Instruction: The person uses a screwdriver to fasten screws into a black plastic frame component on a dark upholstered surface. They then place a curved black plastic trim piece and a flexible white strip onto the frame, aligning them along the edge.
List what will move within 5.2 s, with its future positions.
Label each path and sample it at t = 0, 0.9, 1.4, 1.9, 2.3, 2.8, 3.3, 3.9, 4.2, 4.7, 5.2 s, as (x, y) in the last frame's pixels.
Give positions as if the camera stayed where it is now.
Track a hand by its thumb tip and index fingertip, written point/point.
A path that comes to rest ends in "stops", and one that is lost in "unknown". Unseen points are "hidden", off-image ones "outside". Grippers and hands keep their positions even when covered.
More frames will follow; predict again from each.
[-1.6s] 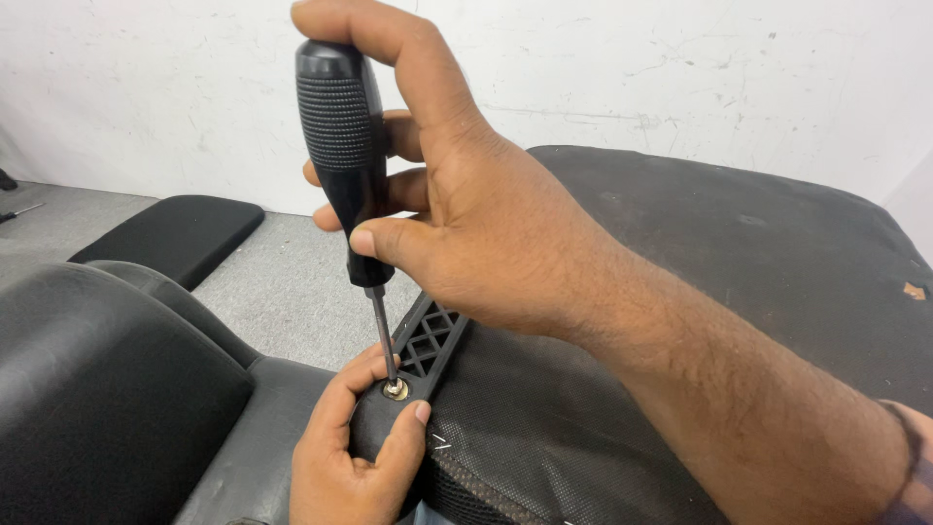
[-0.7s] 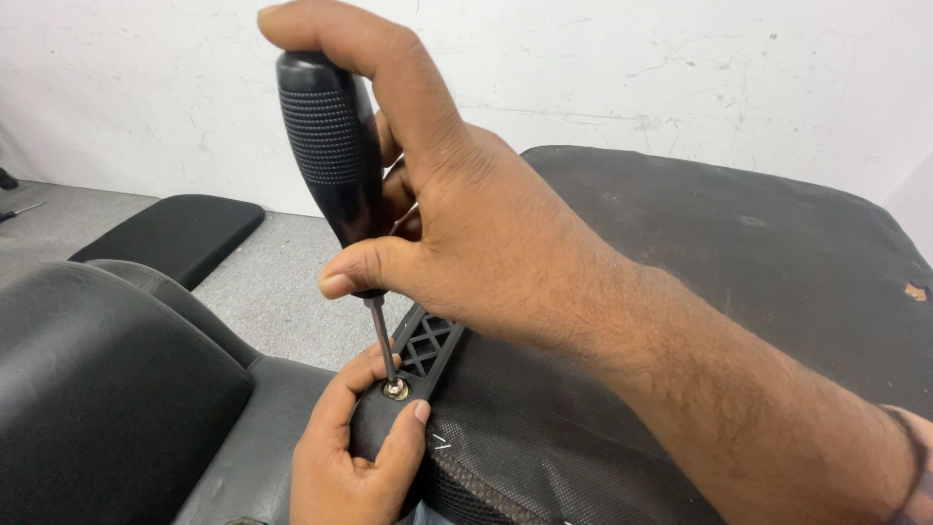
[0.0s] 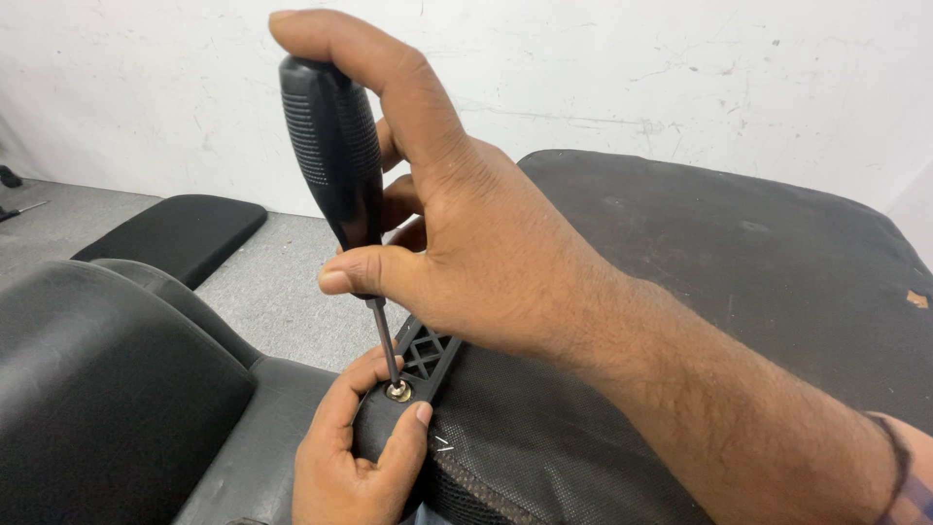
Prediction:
black-handled screwdriver: (348, 207) (341, 212) (348, 213) (353, 211) (342, 212) (386, 210) (360, 211) (360, 220) (342, 218) (357, 213) (330, 226)
black plastic lattice frame piece: (430, 343) (423, 352) (434, 332) (436, 328) (424, 355) (476, 264) (481, 258) (480, 263) stops
left hand: (419, 410)/(400, 367) (415, 415)/(397, 366) (415, 417)/(396, 365) (415, 418)/(397, 376) (408, 387)/(392, 374) (411, 377)/(392, 362) (406, 374)/(394, 377) (405, 377)/(392, 368) (403, 379)/(386, 354) (410, 377)/(392, 360) (407, 374)/(389, 351)
right hand: (346, 276)/(334, 59) (348, 279)/(309, 27) (337, 274)/(316, 29) (324, 301)/(333, 224) (324, 270)/(324, 258) (414, 277)/(342, 288) (383, 308)/(372, 309) (388, 331)/(365, 322) (384, 338)/(363, 328) (367, 351)/(382, 320) (367, 357)/(367, 346)

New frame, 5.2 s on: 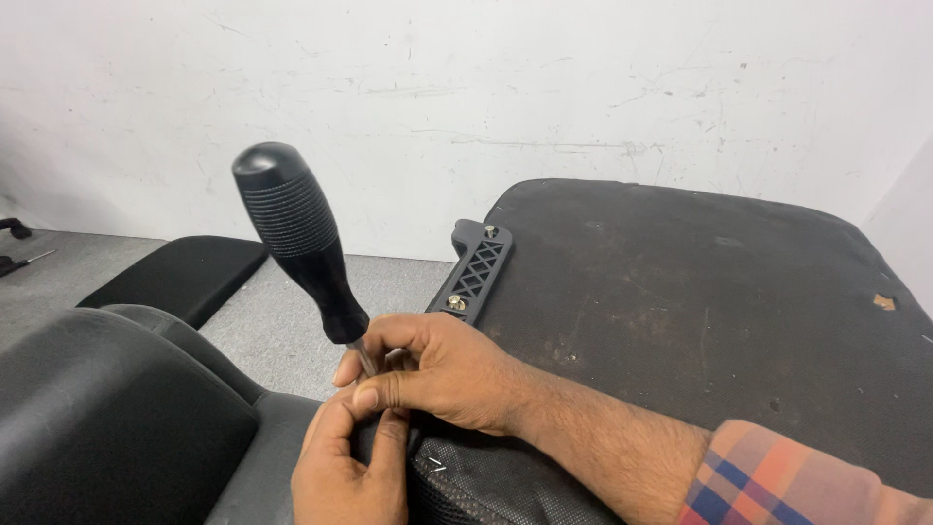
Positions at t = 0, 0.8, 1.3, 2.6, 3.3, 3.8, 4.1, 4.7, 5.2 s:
black-handled screwdriver: (316, 270) (321, 257) (309, 269) (293, 271) (315, 278) (343, 252) (330, 258) (311, 263) (328, 260)
black plastic lattice frame piece: (462, 295) (460, 291) (458, 295) (459, 294) (459, 289) (456, 293) (458, 294) (456, 295) (422, 356)
left hand: (399, 403)/(382, 382) (401, 401)/(387, 388) (397, 399)/(382, 394) (424, 418)/(372, 373) (422, 416)/(383, 389) (411, 414)/(378, 384) (414, 415)/(381, 377) (395, 409)/(377, 382) (394, 402)/(383, 399)
right hand: (357, 391)/(358, 379) (368, 379)/(362, 368) (364, 390)/(362, 371) (375, 378)/(339, 361) (368, 400)/(369, 367) (370, 375)/(345, 371) (358, 393)/(377, 381) (344, 415)/(377, 383) (330, 288)/(310, 112)

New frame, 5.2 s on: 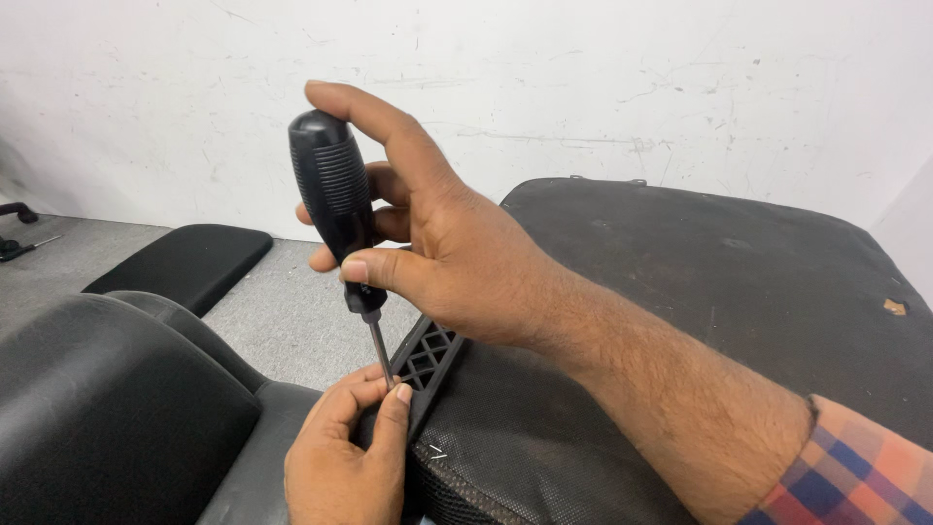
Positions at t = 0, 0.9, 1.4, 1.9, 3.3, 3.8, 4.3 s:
black-handled screwdriver: (350, 241) (341, 249) (335, 256) (317, 274) (333, 263) (354, 264) (589, 107)
black plastic lattice frame piece: (433, 344) (411, 376) (411, 387) (497, 253) (498, 240) (401, 413) (452, 326)
metal screw with washer: hidden (392, 402) (396, 402) hidden (403, 396) (399, 398) (396, 485)
left hand: (403, 388)/(393, 385) (438, 413)/(360, 372) (443, 414)/(360, 372) (419, 401)/(386, 382) (438, 410)/(392, 356) (431, 417)/(375, 360) (420, 454)/(372, 398)
right hand: (351, 269)/(338, 92) (347, 293)/(299, 107) (323, 297)/(280, 97) (332, 319)/(269, 152) (325, 307)/(247, 150) (332, 316)/(311, 130) (567, 118)/outside

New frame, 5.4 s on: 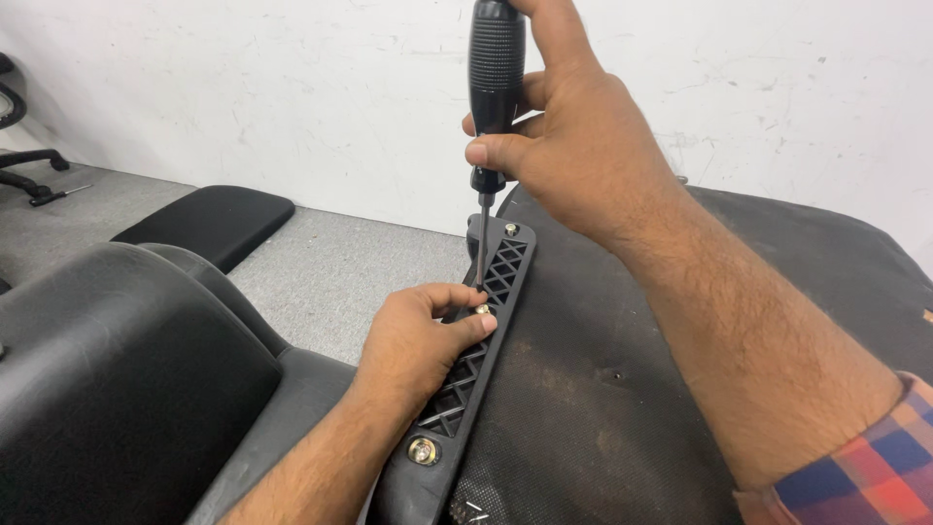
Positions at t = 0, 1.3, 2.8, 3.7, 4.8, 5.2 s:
black-handled screwdriver: (493, 124) (471, 151) (483, 156) (478, 154) (479, 159) (470, 164)
left hand: (491, 324)/(483, 307) (484, 314)/(480, 304) (469, 304)/(476, 303) stops
right hand: (483, 140)/outside (458, 171)/(476, 30) (465, 175)/(483, 29) (461, 177)/(477, 19) (463, 178)/(478, 28) (465, 186)/(465, 27)

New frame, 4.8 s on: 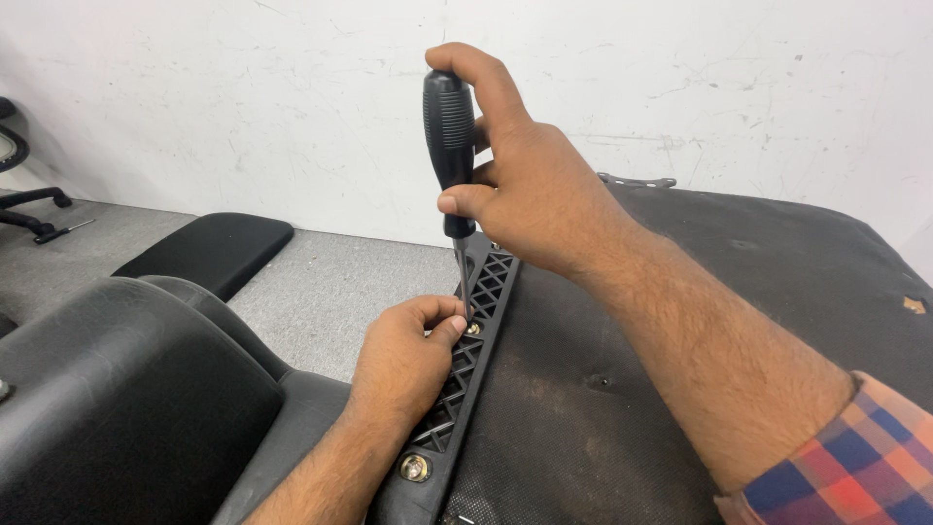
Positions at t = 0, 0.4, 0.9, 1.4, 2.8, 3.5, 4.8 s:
right hand: (441, 197)/(443, 53) (444, 204)/(430, 54) (454, 196)/(439, 56) (447, 197)/(444, 49) (448, 193)/(425, 49) (473, 173)/(479, 70) (466, 174)/(467, 41)

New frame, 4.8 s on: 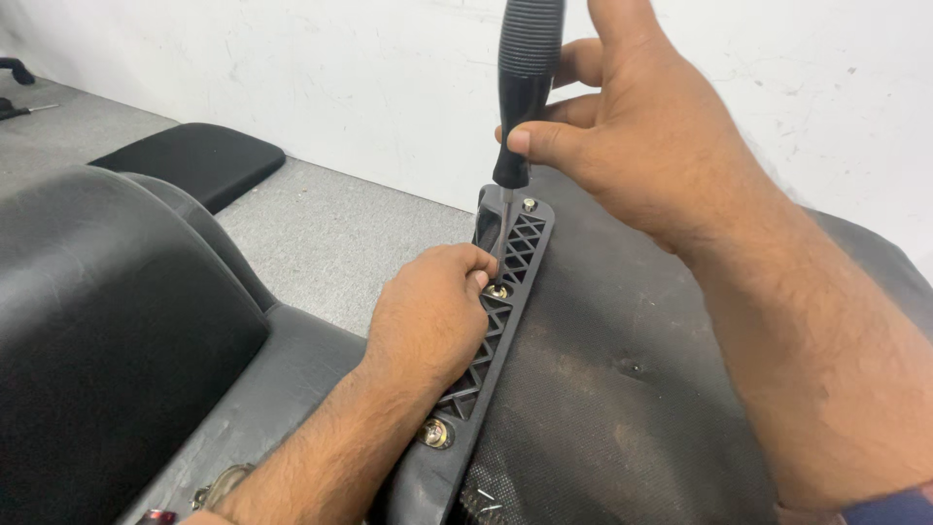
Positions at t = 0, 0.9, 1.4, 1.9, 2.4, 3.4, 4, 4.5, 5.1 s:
black-handled screwdriver: (519, 114) (521, 126) (521, 123) (534, 118) (547, 115) (518, 116) (513, 123) stops
black plastic lattice frame piece: (494, 319) (490, 322) (478, 319) (475, 310) (489, 311) (485, 331) stops
metal screw with washer: (500, 292) (511, 295) (520, 292) (522, 286) (527, 282) hidden hidden hidden (493, 292)
left hand: (480, 273)/(488, 278) (473, 278)/(486, 274) (468, 262)/(461, 249) (466, 264)/(490, 302) (495, 260)/(503, 256) (488, 255)/(487, 253) (507, 264)/(492, 249) (501, 264)/(477, 269) (501, 266)/(480, 274)
right hand: (536, 127)/outside (511, 141)/outside (502, 144)/outside (514, 132)/outside (529, 137)/outside (493, 230)/(477, 175) (499, 231)/(478, 226) (491, 235)/(482, 232) (500, 230)/(481, 225)

